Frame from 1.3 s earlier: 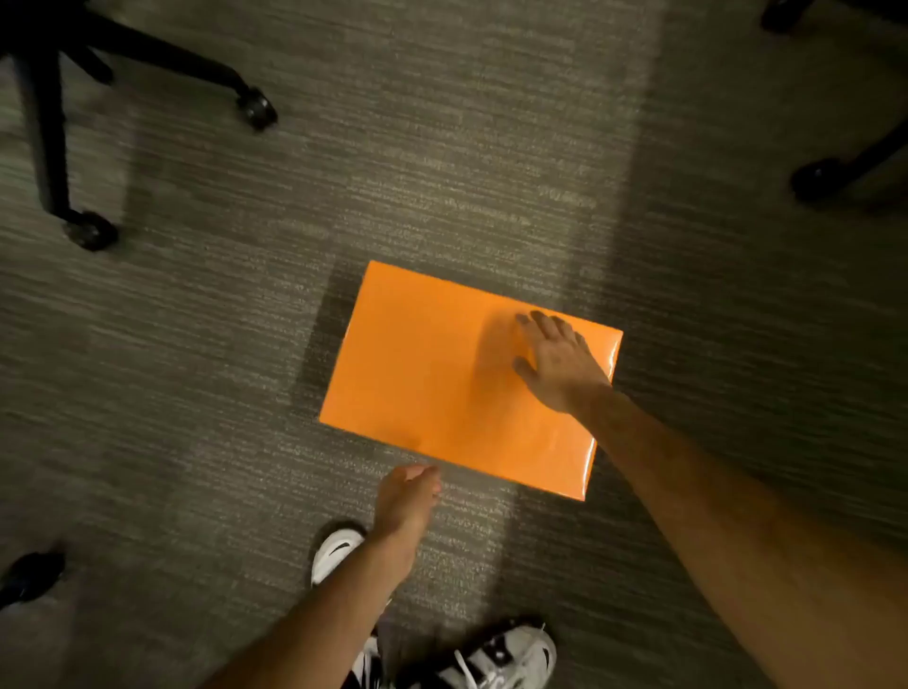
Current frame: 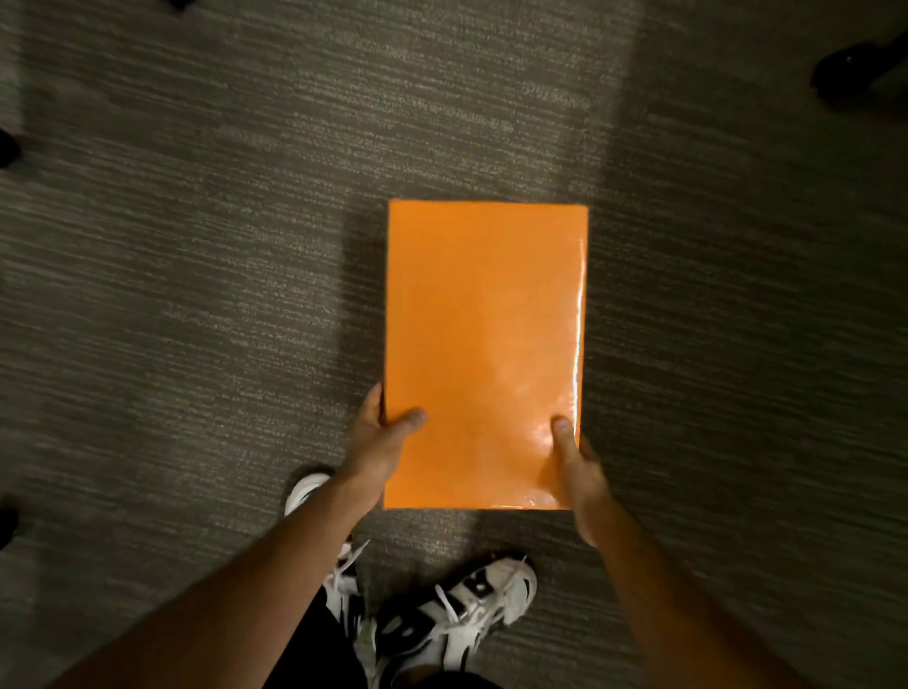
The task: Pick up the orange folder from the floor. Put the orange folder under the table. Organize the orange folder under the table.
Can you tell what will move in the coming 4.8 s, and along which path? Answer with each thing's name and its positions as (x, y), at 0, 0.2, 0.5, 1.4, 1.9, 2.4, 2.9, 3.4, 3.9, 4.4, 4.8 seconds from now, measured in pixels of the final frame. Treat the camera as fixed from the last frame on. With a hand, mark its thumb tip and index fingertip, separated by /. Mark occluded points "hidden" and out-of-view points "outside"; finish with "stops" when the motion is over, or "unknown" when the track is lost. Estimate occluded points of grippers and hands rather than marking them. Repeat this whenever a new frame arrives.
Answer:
orange box-like folder: (485, 354) (508, 347) (516, 348) outside outside outside outside outside outside outside outside
left hand: (424, 411)/(408, 386) (428, 397)/(414, 383) (433, 396)/(424, 381) outside/(885, 399) outside outside outside outside outside outside outside
right hand: (555, 422)/(552, 432) (558, 425)/(559, 423) (560, 431)/(566, 429) outside outside outside outside outside outside outside outside

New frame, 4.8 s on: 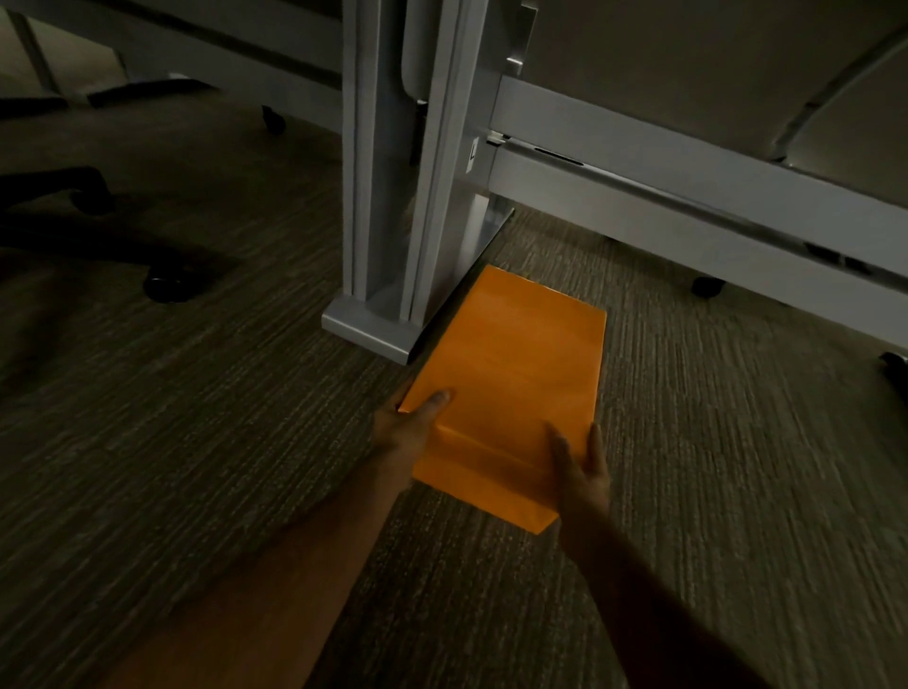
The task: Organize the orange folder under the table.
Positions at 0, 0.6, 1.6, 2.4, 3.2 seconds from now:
orange box-like folder: (512, 384) (512, 374) (508, 369) (480, 362) (482, 359)
left hand: (452, 390)/(438, 382) (450, 374)/(410, 372) (480, 418)/(467, 362) (435, 415)/(428, 359) (432, 413)/(427, 356)
right hand: (553, 432)/(596, 425) (546, 415)/(604, 410) (530, 415)/(563, 390) (476, 421)/(515, 388) (460, 434)/(502, 389)

